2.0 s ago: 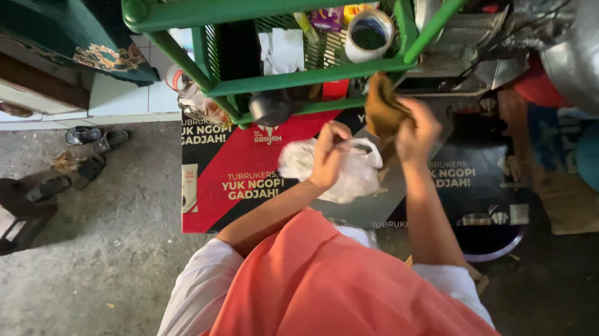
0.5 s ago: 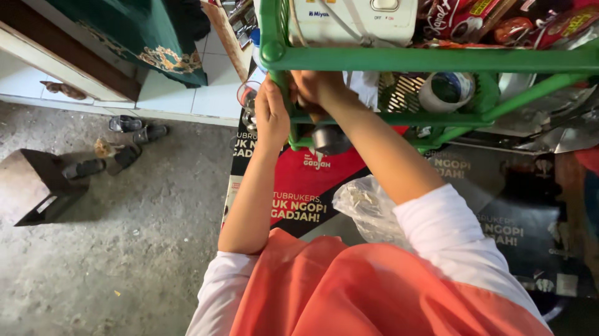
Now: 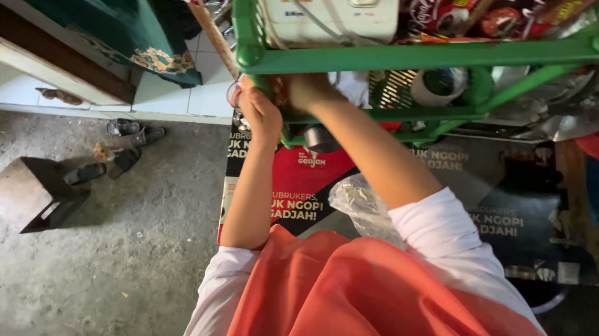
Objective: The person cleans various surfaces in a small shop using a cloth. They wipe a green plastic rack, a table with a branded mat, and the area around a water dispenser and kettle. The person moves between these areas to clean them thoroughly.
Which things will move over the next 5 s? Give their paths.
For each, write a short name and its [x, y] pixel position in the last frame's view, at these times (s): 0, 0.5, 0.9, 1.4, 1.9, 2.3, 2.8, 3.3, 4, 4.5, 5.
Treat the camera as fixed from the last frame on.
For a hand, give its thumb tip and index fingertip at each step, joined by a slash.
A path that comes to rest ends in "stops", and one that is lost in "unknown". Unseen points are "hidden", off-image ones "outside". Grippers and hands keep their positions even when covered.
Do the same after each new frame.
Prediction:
brown cleaning cloth: [284, 91] [367, 106] [428, 110] [466, 141] [540, 77] [534, 76] outside outside outside [590, 44] outside
left hand: [250, 91]/[270, 75] [243, 89]/[260, 76] [236, 86]/[260, 79] [234, 83]/[255, 73] [238, 85]/[257, 71] [239, 88]/[261, 81] [295, 92]/[279, 80] [415, 61]/[412, 35] [421, 58]/[421, 21] [415, 66]/[418, 28] outside
right hand: [281, 80]/[278, 77] [385, 127]/[381, 118] [425, 134]/[429, 123] [480, 143]/[481, 137] [550, 78]/[588, 58] [526, 73]/[576, 60] outside outside outside outside outside

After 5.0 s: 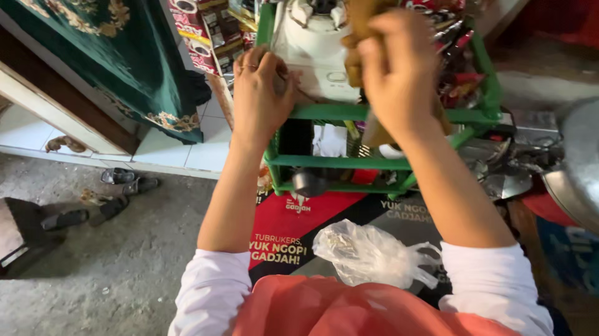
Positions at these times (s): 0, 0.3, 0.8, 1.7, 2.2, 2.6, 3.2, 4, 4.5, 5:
brown cleaning cloth: [365, 56] [359, 75] [364, 83] [351, 60] [355, 61] [378, 82] [372, 80] [326, 89] [349, 130] [339, 135]
left hand: [292, 71]/[279, 66] [276, 80]/[270, 59] [279, 80]/[278, 58] [277, 80]/[285, 59] [278, 81]/[284, 58] [277, 83]/[284, 58] [278, 82]/[284, 57] [276, 90]/[285, 59] [276, 83]/[283, 57] [272, 86]/[280, 55]
right hand: [363, 44]/[372, 29] [306, 91]/[292, 68] [320, 92]/[303, 65] [335, 58]/[323, 33] [333, 59]/[318, 28] [321, 70]/[341, 57] [322, 88]/[337, 58] [305, 108]/[300, 106] [351, 77]/[358, 80] [302, 95]/[294, 91]

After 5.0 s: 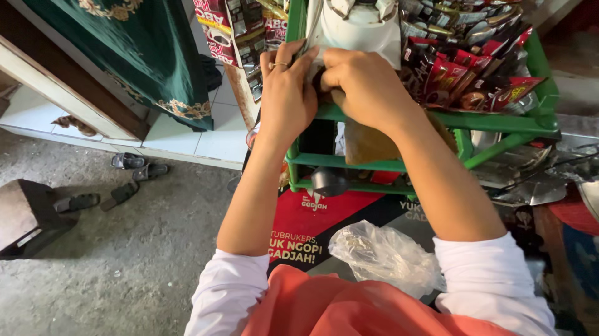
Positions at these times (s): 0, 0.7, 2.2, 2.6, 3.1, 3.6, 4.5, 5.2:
brown cleaning cloth: [374, 140] [409, 134] [368, 76] [361, 74] [376, 70] [377, 87] [565, 249] [509, 204]
left hand: [303, 84]/[315, 50] [296, 86]/[313, 50] [301, 77]/[297, 34] [303, 79]/[295, 28] [299, 82]/[301, 39] [294, 81]/[299, 39] [337, 137]/[342, 142] [424, 175]/[430, 164]
right hand: [336, 95]/[328, 90] [363, 96]/[349, 90] [321, 83]/[309, 44] [315, 66]/[304, 33] [343, 89]/[346, 56] [335, 115]/[339, 105] outside [521, 196]/[540, 187]

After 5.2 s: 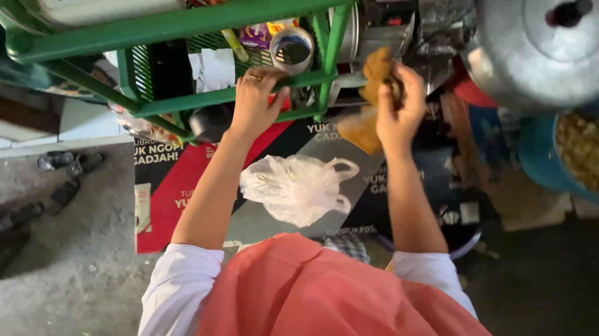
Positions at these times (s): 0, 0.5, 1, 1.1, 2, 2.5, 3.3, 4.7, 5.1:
brown cleaning cloth: [374, 98] [328, 111] outside [327, 32] [374, 118] [328, 134] [301, 122] [310, 131] [309, 132]
small dark metal cup: [210, 123] [210, 123] [210, 123] [210, 123] [210, 123] [210, 123] [210, 123] [202, 111] [198, 116]
left hand: [285, 90]/[286, 75] [286, 87]/[288, 77] [279, 95]/[281, 75] [281, 93]/[282, 70] [284, 86]/[285, 73] [286, 88]/[286, 77] [292, 84]/[290, 70] [213, 125]/[190, 102] [232, 131]/[227, 109]
right hand: [384, 85]/[398, 70] [335, 95]/[335, 85] [326, 20]/outside [324, 32]/outside [389, 108]/[392, 99] [343, 142]/[334, 134] [265, 130]/[256, 122] [327, 146]/[312, 136] [326, 147]/[311, 137]

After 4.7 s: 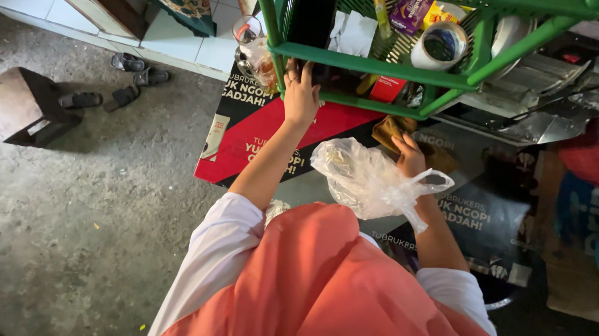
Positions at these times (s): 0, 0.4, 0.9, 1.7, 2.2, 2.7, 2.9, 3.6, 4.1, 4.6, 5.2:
brown cleaning cloth: [393, 133] [392, 133] [397, 121] [366, 121] [325, 125] [335, 123] [298, 123] [304, 152] [464, 174] [443, 177] [519, 165]
white plastic bag: [370, 179] [370, 179] [370, 185] [293, 188] [226, 172] [250, 155] [196, 164] [244, 136] [326, 148] [339, 155] [353, 156]
left hand: [316, 89]/[309, 59] [336, 101]/[346, 79] [342, 179]/[347, 164] [250, 194]/[250, 188] [193, 189]/[193, 183] [212, 185]/[202, 172] [150, 193]/[148, 186] [225, 177]/[223, 163] [324, 185]/[318, 179] [352, 199]/[360, 171] [367, 184]/[368, 181]
right hand: [403, 154]/[394, 138] [401, 154]/[393, 139] [417, 130]/[409, 120] [342, 131]/[338, 113] [322, 132]/[307, 117] [326, 134]/[333, 110] [294, 145]/[292, 127] [301, 175]/[294, 156] [442, 186]/[455, 170] [424, 190]/[434, 173] [487, 161]/[511, 157]

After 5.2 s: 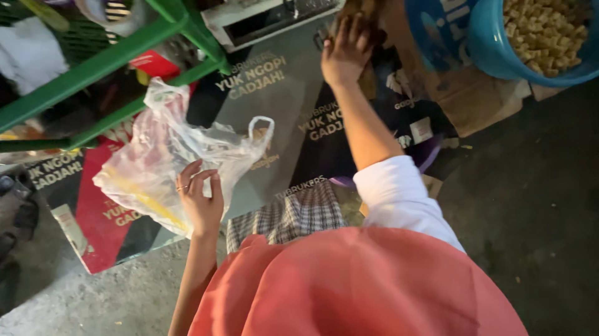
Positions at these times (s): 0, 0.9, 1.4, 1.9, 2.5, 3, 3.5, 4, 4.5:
brown cleaning cloth: [360, 23] [426, 116] [379, 161] [288, 162] [350, 90] [364, 49] [365, 15] [367, 20] [390, 47]
white plastic bag: [178, 163] [177, 193] [158, 253] [153, 273] [194, 245] [198, 195] [199, 181] [236, 191] [249, 212]
left hand: [215, 176]/[213, 173] [203, 230]/[202, 220] [169, 291]/[161, 285] [173, 315]/[163, 311] [227, 277]/[220, 272] [240, 217]/[234, 213] [247, 190]/[238, 183] [279, 211]/[270, 207] [282, 228]/[277, 224]
right hand: [331, 42]/[349, 20] [404, 139]/[415, 124] [385, 167]/[387, 154] [300, 165]/[296, 155] [363, 109]/[364, 98] [367, 75]/[370, 59] [343, 11]/outside [374, 42]/[366, 25] [386, 53]/[390, 32]

